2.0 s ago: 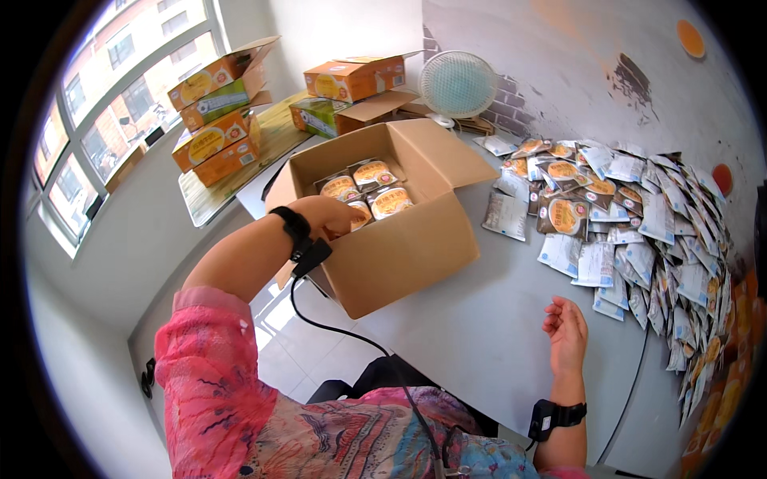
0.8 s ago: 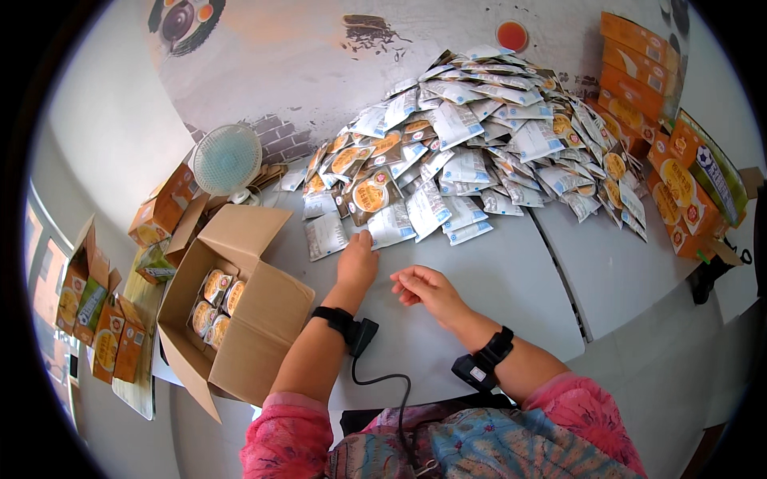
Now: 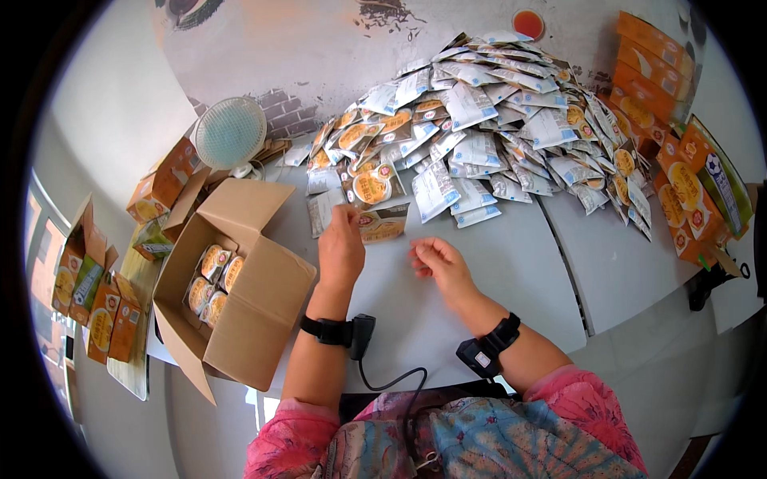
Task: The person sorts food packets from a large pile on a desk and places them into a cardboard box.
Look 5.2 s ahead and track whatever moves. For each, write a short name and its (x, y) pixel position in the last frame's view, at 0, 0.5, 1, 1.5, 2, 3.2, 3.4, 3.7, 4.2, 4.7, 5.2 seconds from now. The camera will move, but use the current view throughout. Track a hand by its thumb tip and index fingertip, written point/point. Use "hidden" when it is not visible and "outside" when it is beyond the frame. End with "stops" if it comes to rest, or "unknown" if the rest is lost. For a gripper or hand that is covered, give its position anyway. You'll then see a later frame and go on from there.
brown and white walnut milk pouch: (382, 223) (397, 270) (416, 256) (414, 260) (397, 240) (197, 240) (202, 248) (209, 255) (208, 260) (211, 255) (205, 259)
left hand: (356, 218)/(352, 216) (368, 235)/(366, 236) (417, 272)/(415, 250) (412, 275)/(412, 253) (395, 247)/(394, 233) (194, 240)/(195, 236) (200, 250)/(202, 247) (209, 254)/(210, 252) (226, 269)/(215, 273) (225, 274)/(209, 265) (185, 182)/(188, 176)
right hand: (422, 246)/(414, 245) (402, 267)/(394, 258) (435, 235)/(421, 236) (451, 225)/(429, 227) (409, 256)/(410, 254) (443, 230)/(421, 240) (445, 230)/(423, 241) (443, 234)/(423, 245) (441, 234)/(422, 246) (438, 239)/(419, 251) (428, 243)/(410, 255)

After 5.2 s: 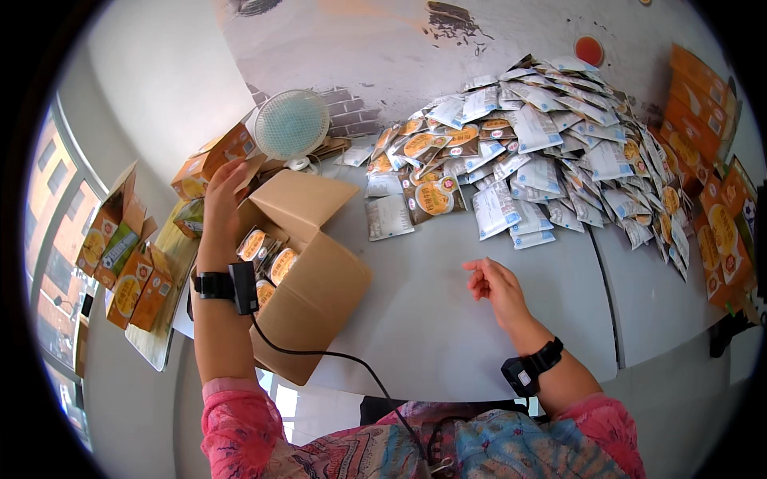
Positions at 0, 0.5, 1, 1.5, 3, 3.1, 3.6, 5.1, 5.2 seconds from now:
brown and white walnut milk pouch: (388, 217) (387, 216) (390, 220) (393, 212) (471, 284) (471, 284) (469, 280) stops
left hand: (247, 166)/(249, 160) (388, 226)/(368, 213) (384, 246)/(382, 224) (388, 232)/(387, 228) (473, 264)/(467, 263) (473, 264)/(467, 263) (454, 248)/(453, 254) (569, 432)/(578, 436) (568, 432)/(574, 434)

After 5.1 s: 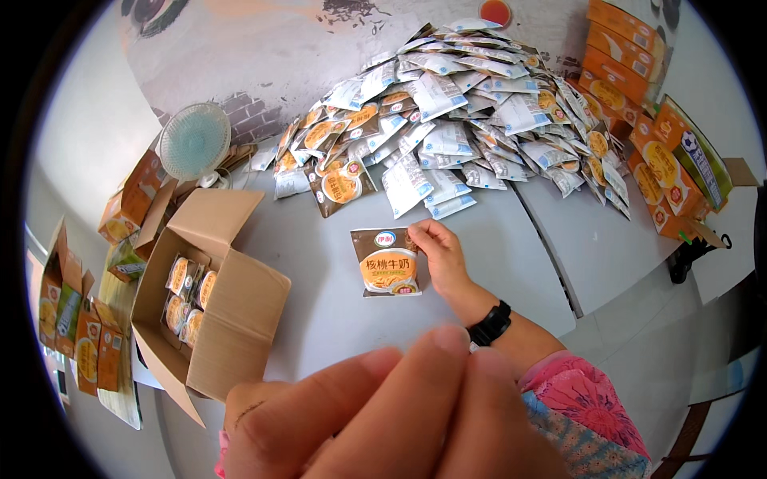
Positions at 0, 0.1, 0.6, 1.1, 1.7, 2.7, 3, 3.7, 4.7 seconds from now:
brown and white walnut milk pouch: (387, 261) (384, 261) (387, 264) (386, 261) (375, 255) (366, 241) (359, 241) (149, 265) (177, 304)
left hand: (513, 428)/(523, 434) (512, 428)/(517, 433) (576, 426)/(565, 428) (327, 244)/(326, 224) (381, 268)/(373, 250) (373, 249)/(368, 231) (370, 246)/(366, 227) (182, 235)/(186, 223) (169, 305)/(174, 308)
right hand: (413, 227)/(408, 235) (411, 226)/(406, 235) (417, 230)/(413, 233) (419, 226)/(414, 230) (405, 230)/(399, 236) (392, 267)/(395, 271) (388, 272)/(393, 277) (398, 251)/(395, 265) unknown

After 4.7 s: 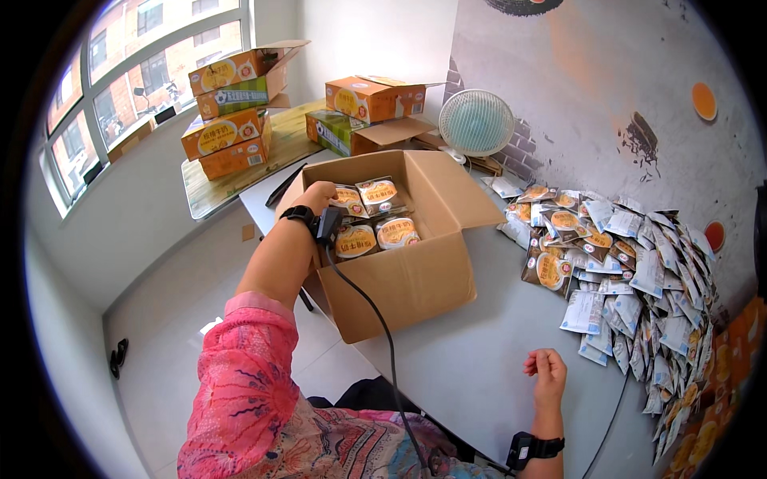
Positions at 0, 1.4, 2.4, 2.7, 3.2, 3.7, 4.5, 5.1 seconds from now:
brown and white walnut milk pouch: (584, 311) (584, 311) (580, 309) (547, 332) (539, 348) (540, 347) (547, 322) (560, 320)
left hand: (333, 193)/(332, 198) (560, 311)/(557, 304) (563, 300)/(564, 297) (547, 300)/(546, 297) (539, 319)/(539, 314) (529, 356)/(538, 339) (541, 316)/(546, 310) (547, 329)/(554, 316)

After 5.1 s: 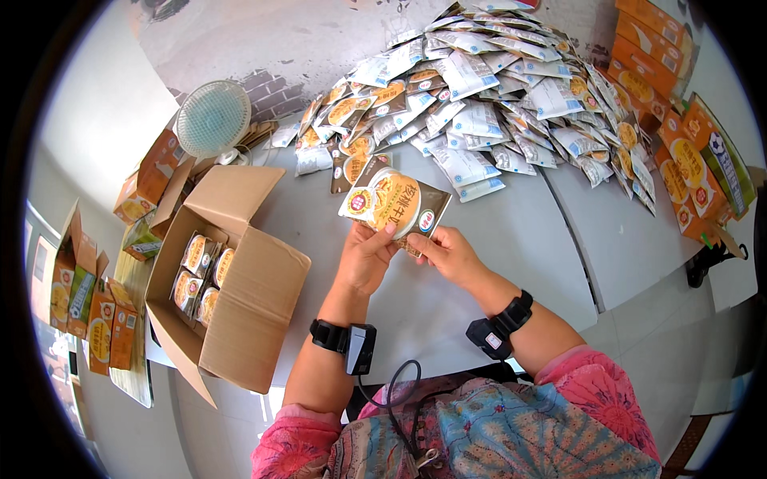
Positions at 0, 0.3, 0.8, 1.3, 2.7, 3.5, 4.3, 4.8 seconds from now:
brown and white walnut milk pouch: (395, 205) (388, 206) (396, 198) (217, 214) (210, 311) (204, 309) stops
brown and white walnut milk pouch: (357, 169) (357, 169) (357, 169) (357, 169) (357, 169) (357, 169) (361, 175) (377, 248)
left hand: (392, 223)/(392, 203) (387, 221)/(387, 199) (385, 207)/(384, 186) (213, 204)/(216, 194) (214, 315)/(213, 323) (297, 188)/(295, 176) (334, 185)/(335, 189) (333, 216)/(338, 222)
right hand: (410, 239)/(409, 250) (406, 247)/(412, 259) (424, 238)/(426, 252) (431, 221)/(432, 242) (425, 230)/(428, 249) (414, 244)/(414, 261) (406, 248)/(405, 263) (428, 220)/(417, 223)

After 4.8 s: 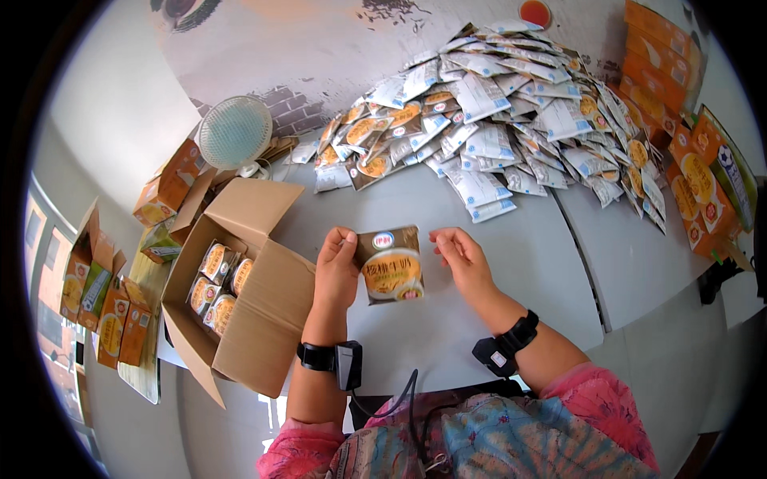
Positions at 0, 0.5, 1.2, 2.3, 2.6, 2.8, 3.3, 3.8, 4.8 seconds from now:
brown and white walnut milk pouch: (391, 265) (402, 282) (416, 273) (398, 240) (394, 236) (393, 236) (402, 238) (409, 237) (390, 228)
left hand: (351, 233)/(355, 239) (370, 244)/(373, 254) (420, 274)/(421, 261) (388, 250)/(398, 237) (391, 253)/(397, 236) (391, 253)/(396, 235) (397, 256)/(405, 237) (405, 256)/(408, 234) (378, 236)/(376, 214)
right hand: (440, 239)/(431, 243) (430, 255)/(429, 263) (444, 236)/(441, 253) (431, 247)/(430, 272) (415, 269)/(421, 290) (414, 269)/(422, 290) (429, 256)/(438, 282) (433, 259)/(441, 282) (443, 248)/(439, 277)

